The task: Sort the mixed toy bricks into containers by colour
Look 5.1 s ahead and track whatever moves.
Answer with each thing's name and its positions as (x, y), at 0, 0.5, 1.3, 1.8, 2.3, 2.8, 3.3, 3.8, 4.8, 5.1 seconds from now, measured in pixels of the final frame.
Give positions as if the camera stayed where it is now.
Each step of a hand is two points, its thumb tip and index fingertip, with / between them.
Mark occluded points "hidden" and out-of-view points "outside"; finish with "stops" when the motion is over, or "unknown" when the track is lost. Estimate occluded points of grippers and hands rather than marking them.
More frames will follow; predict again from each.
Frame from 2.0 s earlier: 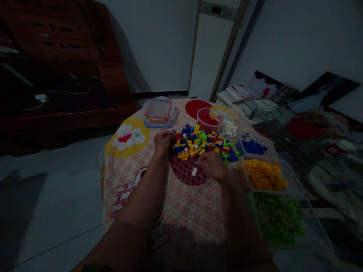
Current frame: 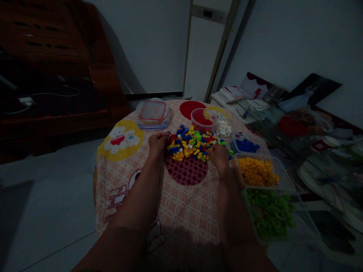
right hand: (208, 150)/(210, 152) (238, 147)/(240, 145) (220, 152)/(216, 151) (207, 158)/(203, 158) (229, 151)/(226, 149) (238, 147)/(237, 142) (199, 157)/(198, 155) (197, 158)/(198, 154) (244, 148)/(242, 144) (213, 147)/(210, 145)

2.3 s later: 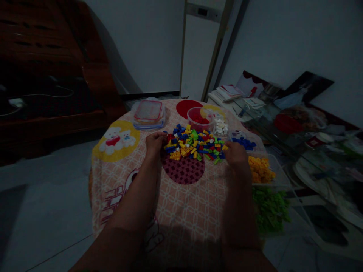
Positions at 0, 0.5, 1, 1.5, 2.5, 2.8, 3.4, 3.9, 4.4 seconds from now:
right hand: (225, 149)/(223, 147) (235, 145)/(233, 140) (196, 156)/(195, 154) (195, 156)/(196, 153) (240, 146)/(238, 142) (210, 146)/(207, 144) (197, 153)/(193, 149) (198, 152)/(197, 152) (229, 149)/(229, 150)

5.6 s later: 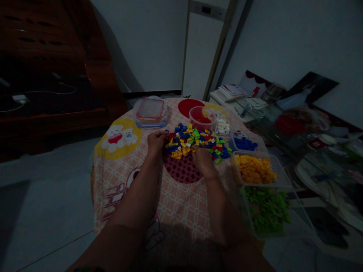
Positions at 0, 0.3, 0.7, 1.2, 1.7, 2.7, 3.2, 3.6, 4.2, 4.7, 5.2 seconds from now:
right hand: (193, 152)/(191, 149) (195, 152)/(194, 152) (220, 146)/(218, 148) (228, 142)/(225, 142) (199, 152)/(196, 152) (246, 145)/(244, 148) (201, 146)/(200, 140) (195, 151)/(193, 149) (207, 149)/(205, 146) (243, 146)/(244, 144) (174, 156)/(170, 150)

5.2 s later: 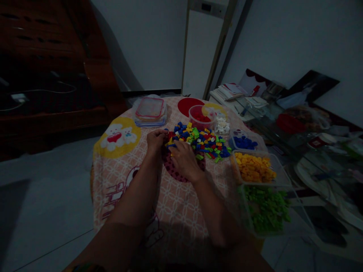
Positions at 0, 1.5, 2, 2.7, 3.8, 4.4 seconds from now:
right hand: (174, 155)/(169, 149) (200, 154)/(201, 154) (197, 154)/(198, 153) (215, 149)/(215, 148) (194, 153)/(190, 150) (210, 149)/(206, 147)

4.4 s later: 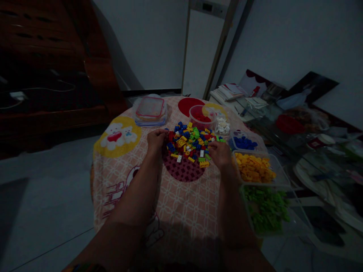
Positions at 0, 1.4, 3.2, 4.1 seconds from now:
right hand: (210, 149)/(206, 146) (201, 164)/(202, 162) (209, 150)/(205, 148) (199, 150)/(199, 146)

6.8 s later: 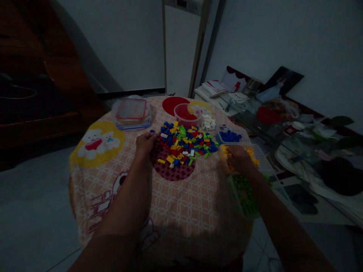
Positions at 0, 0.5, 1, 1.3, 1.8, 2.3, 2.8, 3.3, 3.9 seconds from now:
yellow toy brick: (170, 159) (170, 159) (170, 159) (170, 159) (170, 159) (170, 159) (185, 154) hidden hidden
right hand: (231, 154)/(225, 150) (235, 157)/(232, 151) (244, 158)/(239, 155) (233, 157)/(228, 153) (221, 157)/(216, 154) (170, 161)/(171, 159) (187, 153)/(183, 150) (217, 147)/(214, 146) (178, 161)/(179, 158)

